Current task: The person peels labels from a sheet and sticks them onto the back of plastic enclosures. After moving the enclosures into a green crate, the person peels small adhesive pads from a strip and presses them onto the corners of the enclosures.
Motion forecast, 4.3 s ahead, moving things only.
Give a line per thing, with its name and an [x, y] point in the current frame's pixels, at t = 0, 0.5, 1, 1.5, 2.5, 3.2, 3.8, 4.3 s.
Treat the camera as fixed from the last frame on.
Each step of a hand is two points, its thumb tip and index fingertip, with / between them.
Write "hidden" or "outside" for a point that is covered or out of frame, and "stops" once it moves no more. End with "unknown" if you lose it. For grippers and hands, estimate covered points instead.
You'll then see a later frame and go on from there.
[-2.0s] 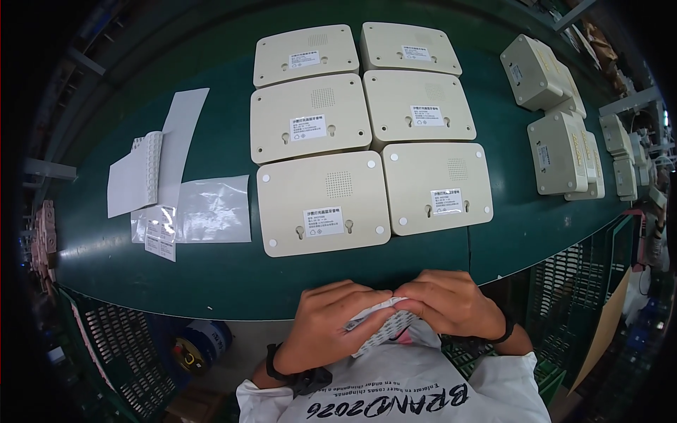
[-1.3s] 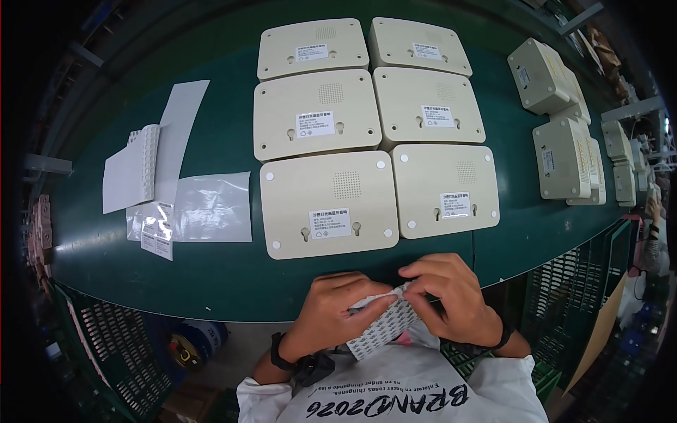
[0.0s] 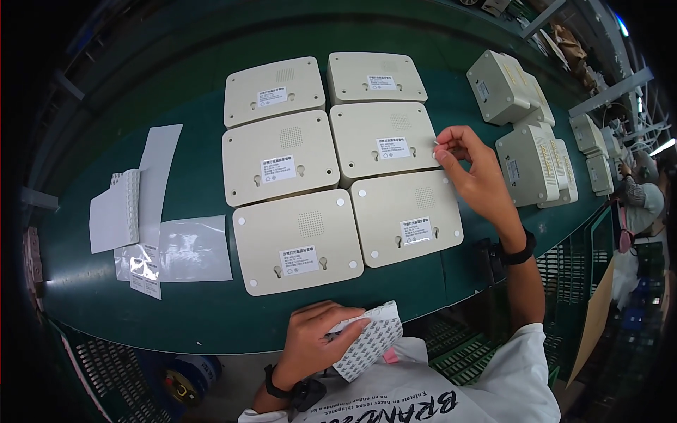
patterned adhesive pad sheet: [368, 339] [368, 340] [367, 340] [369, 341] hidden [359, 338] [355, 348] [356, 347]
right hand: [438, 154]/[439, 144] [449, 167]/[440, 157] [458, 169]/[446, 155] [431, 108]/[428, 112] [434, 119]/[427, 113] [414, 248]/[408, 229] [383, 316]/[377, 310] [391, 315]/[394, 310]

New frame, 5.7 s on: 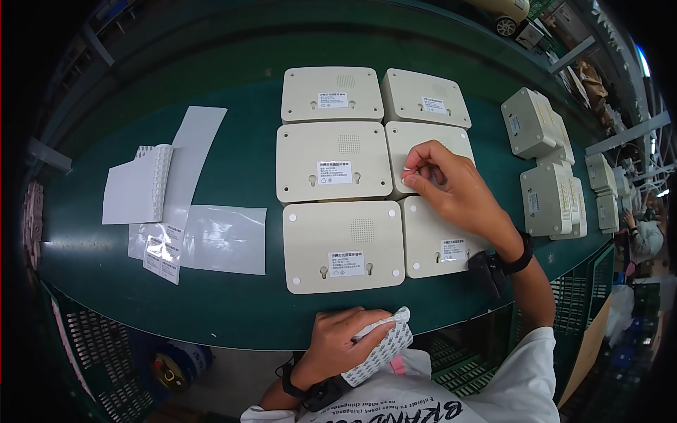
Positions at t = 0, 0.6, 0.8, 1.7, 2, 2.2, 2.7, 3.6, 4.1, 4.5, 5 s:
patterned adhesive pad sheet: [381, 347] [380, 347] [380, 349] [378, 349] [374, 348] [370, 352] [386, 353] [383, 354] [383, 356] [375, 355] [408, 325]
left hand: [389, 325]/[386, 318] [390, 325]/[389, 316] [392, 326]/[389, 316] [392, 326]/[390, 316] [385, 327]/[382, 315] [386, 333]/[379, 315] [373, 341]/[375, 323] [391, 348]/[384, 336] [382, 350]/[381, 338] [342, 325]/[341, 316] [345, 316]/[341, 309]
right hand: [408, 182]/[411, 169] [421, 141]/[418, 138] [406, 129]/[405, 129] [413, 142]/[398, 127] [430, 145]/[413, 126] [402, 330]/[384, 296] [419, 336]/[414, 324] [404, 344]/[406, 335] [397, 342]/[403, 334] [377, 335]/[380, 319] [381, 341]/[387, 330]

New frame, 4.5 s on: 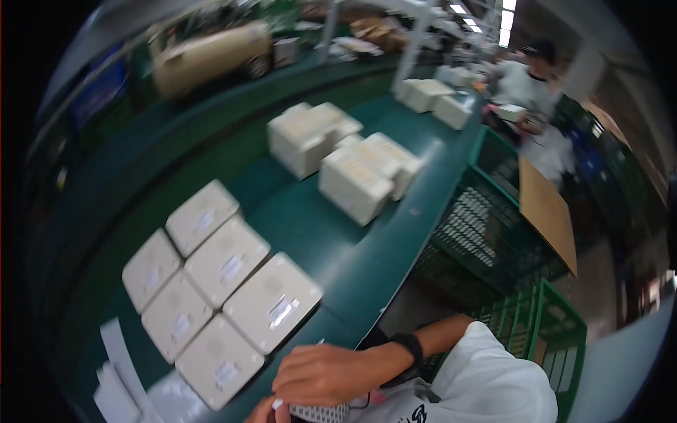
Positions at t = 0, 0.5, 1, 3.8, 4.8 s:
patterned adhesive pad sheet: [315, 410] [324, 374] [313, 406] [289, 403] [290, 400]
left hand: [281, 404]/[277, 398] [278, 397]/[276, 393] [300, 402]/[293, 397] [280, 406]/[268, 401] [284, 405]/[271, 400]
right hand: [291, 399]/[279, 389] [300, 401]/[292, 392] [300, 406]/[283, 398] [173, 316]/[170, 315] [166, 302]/[160, 301]

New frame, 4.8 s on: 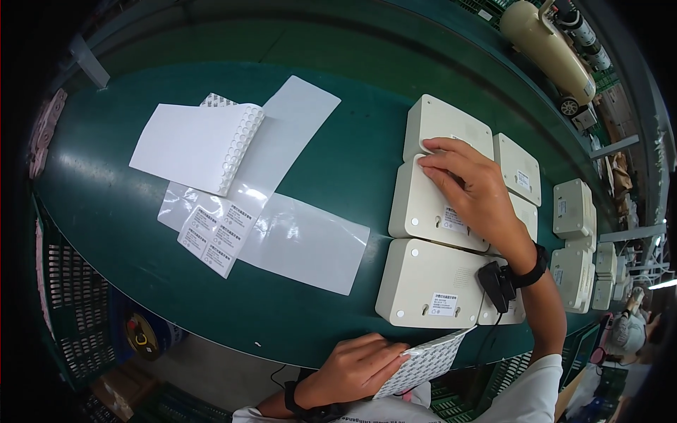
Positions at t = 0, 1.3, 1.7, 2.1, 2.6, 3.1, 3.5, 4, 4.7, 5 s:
patterned adhesive pad sheet: [423, 362] [397, 376] [397, 378] [395, 379] [409, 376] [414, 363] [416, 363] [410, 364] [398, 382] [396, 382]
left hand: [403, 358]/[403, 346] [388, 351]/[391, 336] [393, 355]/[393, 342] [386, 354]/[391, 343] [387, 354]/[393, 343] [387, 352]/[390, 341] [383, 353]/[389, 341] [379, 354]/[384, 340] [388, 361]/[393, 351] [389, 360]/[392, 352]
right hand: [435, 173]/[427, 162] [414, 353]/[413, 346] [411, 356]/[409, 348] [408, 355]/[410, 348] [427, 359]/[435, 350] [489, 239]/[489, 238] [489, 239]/[488, 237] [478, 303]/[475, 286] [411, 368]/[410, 358] [412, 369]/[409, 360]

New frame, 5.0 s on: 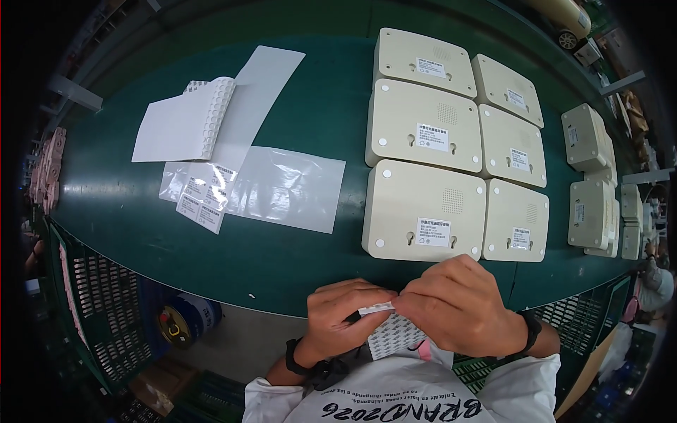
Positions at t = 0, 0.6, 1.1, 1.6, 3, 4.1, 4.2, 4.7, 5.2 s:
patterned adhesive pad sheet: [394, 331] [417, 314] [415, 310] [410, 318] [438, 318] [440, 313] [440, 313] [447, 320] [445, 337]
left hand: [389, 308]/[388, 296] [390, 305]/[389, 292] [387, 304]/[388, 290] [381, 305]/[384, 291] [417, 310]/[419, 300] unknown
right hand: [410, 315]/[403, 302] [486, 111]/[485, 110] [477, 109]/[476, 108] [500, 170]/[489, 155] [527, 244]/[533, 230] [535, 120]/[534, 120] [537, 125]/[536, 119] [527, 235]/[519, 222] [461, 330]/[462, 319]

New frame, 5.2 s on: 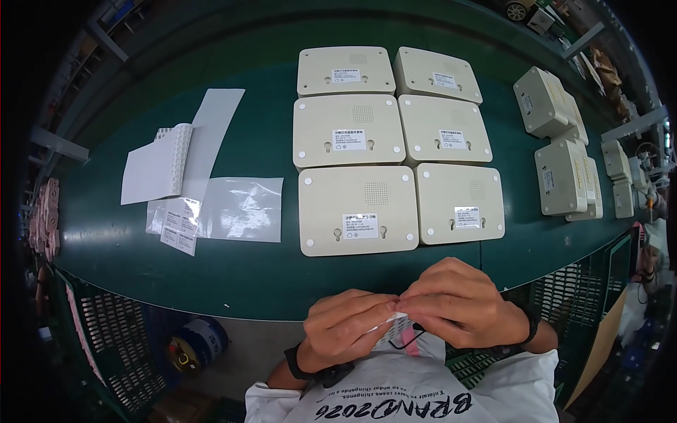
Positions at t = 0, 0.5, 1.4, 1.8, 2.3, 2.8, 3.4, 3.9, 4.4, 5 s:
patterned adhesive pad sheet: [397, 326] [388, 319] [396, 305] [396, 306] [390, 309] [392, 319] [382, 312] stops
left hand: [394, 313]/[393, 302] [392, 305]/[386, 293] [380, 299]/[371, 289] [381, 298]/[372, 289] [382, 311]/[376, 302] [386, 307]/[377, 300] [365, 300]/[355, 291] [366, 297]/[355, 292] unknown
right hand: [413, 318]/[405, 306] [412, 306]/[406, 295] [419, 84]/[418, 85] [428, 93]/[421, 86] [411, 302]/[400, 291] [405, 310]/[395, 299] [396, 266]/[389, 256] [413, 55]/[415, 59] [411, 57]/[412, 58] [423, 58]/[414, 53]

